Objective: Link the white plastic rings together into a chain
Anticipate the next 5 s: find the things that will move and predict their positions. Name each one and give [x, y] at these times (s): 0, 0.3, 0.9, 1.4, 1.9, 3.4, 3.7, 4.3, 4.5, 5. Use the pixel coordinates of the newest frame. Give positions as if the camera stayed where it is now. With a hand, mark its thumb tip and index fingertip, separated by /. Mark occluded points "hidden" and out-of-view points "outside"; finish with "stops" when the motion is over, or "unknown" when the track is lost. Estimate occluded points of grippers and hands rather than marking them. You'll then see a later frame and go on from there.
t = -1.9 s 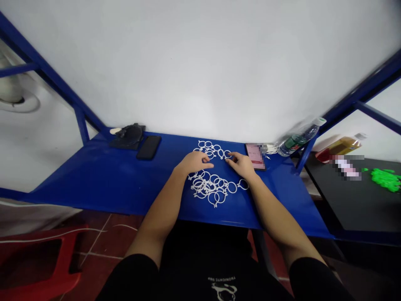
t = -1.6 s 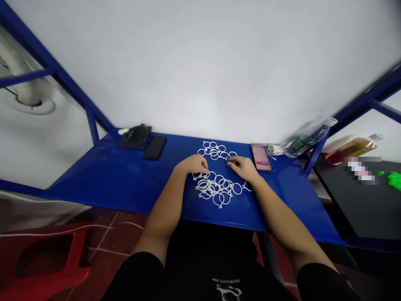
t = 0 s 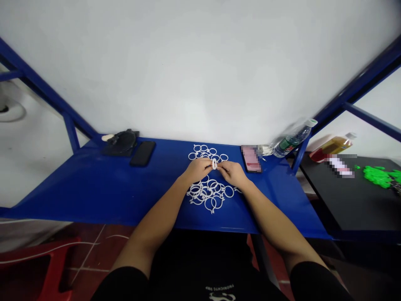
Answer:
white plastic ring: [214, 165] [214, 163] [218, 148] stops
white plastic ring: hidden hidden [207, 174] [213, 163] [216, 164] [217, 168] [220, 166] [222, 164] stops
left hand: [213, 165]/[214, 169] [212, 165]/[214, 167] [205, 170]/[204, 171] [209, 164]/[213, 159] [214, 163]/[215, 161] [215, 163]/[216, 164] [217, 165]/[218, 161] [215, 166]/[217, 167] stops
right hand: [217, 167]/[213, 167] [218, 166]/[215, 166] [221, 161]/[222, 163] [214, 169]/[214, 164] [219, 165]/[216, 163] [211, 174]/[215, 173] [214, 170]/[216, 172] [218, 167]/[219, 169] stops

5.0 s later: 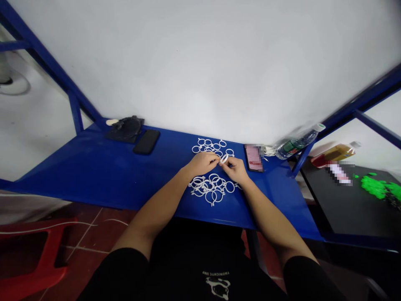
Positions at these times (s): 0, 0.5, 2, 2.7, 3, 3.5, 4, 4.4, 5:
white plastic ring: [224, 158] [216, 157] hidden hidden hidden hidden hidden hidden hidden
white plastic ring: hidden [213, 178] [219, 162] [219, 166] [220, 164] [221, 164] [205, 148] [192, 148] [192, 148]
left hand: [218, 160]/[220, 163] [215, 172]/[214, 171] [220, 160]/[220, 159] [218, 161]/[218, 164] [220, 160]/[220, 161] [220, 160]/[220, 163] [208, 149]/[210, 146] [220, 171]/[223, 166] [221, 178]/[224, 173]
right hand: [220, 162]/[224, 167] [225, 157]/[228, 162] [222, 159]/[219, 159] [220, 160]/[219, 161] [220, 159]/[220, 159] [221, 160]/[222, 161] [231, 152]/[233, 150] [232, 152]/[229, 149] [231, 151]/[229, 148]

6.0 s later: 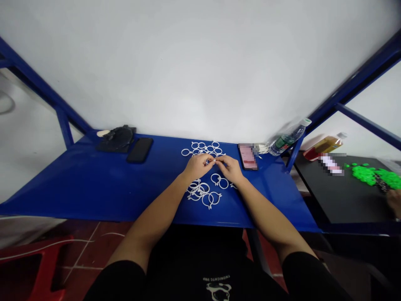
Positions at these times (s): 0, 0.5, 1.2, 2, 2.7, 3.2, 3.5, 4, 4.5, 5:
white plastic ring: [212, 161] [213, 161] [203, 153] hidden hidden hidden hidden hidden hidden hidden
white plastic ring: [216, 178] [216, 178] [216, 178] [218, 166] [218, 163] [214, 160] [212, 155] [203, 150] hidden hidden
white plastic ring: [224, 183] [224, 183] [224, 183] [224, 183] [224, 183] [224, 183] [224, 183] [222, 173] [219, 171] [219, 164]
left hand: [213, 161]/[213, 161] [214, 162]/[213, 162] [205, 154]/[207, 148] [217, 172]/[218, 166] [214, 163]/[216, 160] [212, 160]/[213, 161] [207, 154]/[207, 154] [201, 152]/[201, 149] [216, 170]/[218, 165] [216, 165]/[218, 163]
right hand: [216, 162]/[214, 161] [217, 161]/[214, 161] [218, 166]/[217, 166] [221, 165]/[222, 168] [221, 162]/[224, 168] [217, 162]/[216, 156] [219, 160]/[218, 157] [223, 172]/[218, 171] [221, 168]/[222, 170] [222, 163]/[224, 167]

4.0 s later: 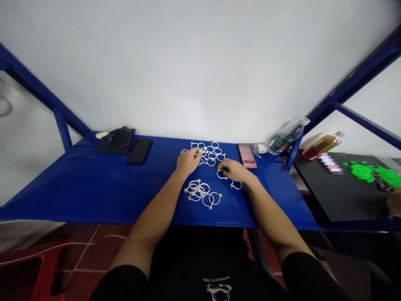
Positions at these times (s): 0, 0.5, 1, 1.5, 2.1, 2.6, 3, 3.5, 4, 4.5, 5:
white plastic ring: [222, 174] [219, 171] [219, 165] [216, 165] [202, 152] hidden hidden hidden hidden hidden hidden
white plastic ring: hidden hidden hidden hidden [205, 184] [201, 178] [212, 161] [213, 162] [214, 164] [214, 165] [221, 156]
left hand: [200, 153]/[200, 150] [216, 171]/[218, 166] [215, 166]/[218, 164] [213, 165]/[215, 168] [202, 154]/[201, 149] [207, 158]/[208, 156] [209, 157]/[210, 152] [214, 163]/[215, 160] [213, 161]/[214, 161] [213, 161]/[216, 162] [215, 164]/[217, 163]
right hand: [223, 172]/[218, 172] [221, 169]/[222, 171] [222, 164]/[223, 167] [220, 163]/[222, 167] [206, 183]/[201, 178] [206, 181]/[202, 182] [215, 164]/[211, 161] [216, 163]/[214, 160] [216, 161]/[213, 159] [215, 162]/[216, 163] [223, 156]/[221, 154]

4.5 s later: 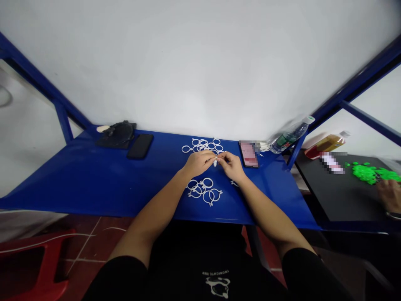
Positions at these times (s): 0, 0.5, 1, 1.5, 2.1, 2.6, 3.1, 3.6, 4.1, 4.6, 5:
white plastic ring: [215, 161] [223, 153] [221, 154] [221, 154] hidden hidden hidden hidden hidden hidden hidden
white plastic ring: [237, 182] [237, 182] [236, 180] [230, 181] [222, 165] [219, 163] [218, 161] [204, 149] hidden hidden hidden
white plastic ring: [208, 183] [208, 183] [207, 183] [208, 175] [208, 172] [208, 172] [208, 172] [208, 172] [209, 171] [211, 170] [213, 167]
left hand: [214, 158]/[218, 159] [216, 161]/[218, 160] [213, 183]/[211, 175] [210, 172]/[208, 173] [213, 165]/[218, 166] [216, 161]/[217, 163] [216, 161]/[215, 163] [204, 153]/[205, 147] [210, 162]/[212, 164] [209, 169]/[210, 172] [210, 169]/[211, 168]
right hand: [216, 158]/[217, 160] [225, 153]/[222, 151] [235, 179]/[230, 173] [231, 179]/[228, 179] [225, 162]/[223, 163] [221, 160]/[219, 160] [220, 161]/[217, 163] [215, 167]/[210, 164] [211, 174]/[208, 172] [213, 176]/[215, 172] [214, 173]/[214, 168]

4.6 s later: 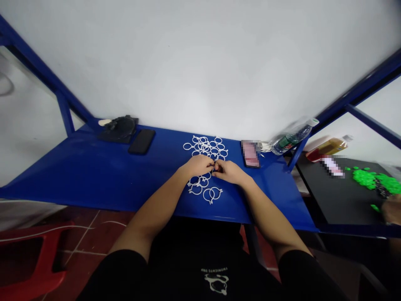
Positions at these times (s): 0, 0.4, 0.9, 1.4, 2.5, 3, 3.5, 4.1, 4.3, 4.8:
white plastic ring: [212, 168] [215, 165] [217, 161] [220, 159] [213, 156] [217, 157] [220, 157] [221, 157] stops
left hand: [211, 167]/[211, 170] [211, 167]/[212, 166] [215, 160]/[215, 161] [217, 155]/[216, 156] [208, 152]/[212, 151] [214, 155]/[217, 153] [218, 155]/[219, 156] [216, 159]/[216, 159] [208, 167]/[210, 167] [206, 176]/[208, 172]
right hand: [214, 174]/[216, 171] [215, 171]/[215, 166] [219, 162]/[217, 163] [220, 159]/[217, 154] [218, 160]/[216, 155] [220, 160]/[217, 157] [221, 157]/[217, 155] [223, 156]/[221, 154] [229, 152]/[226, 148] [226, 155]/[223, 153]

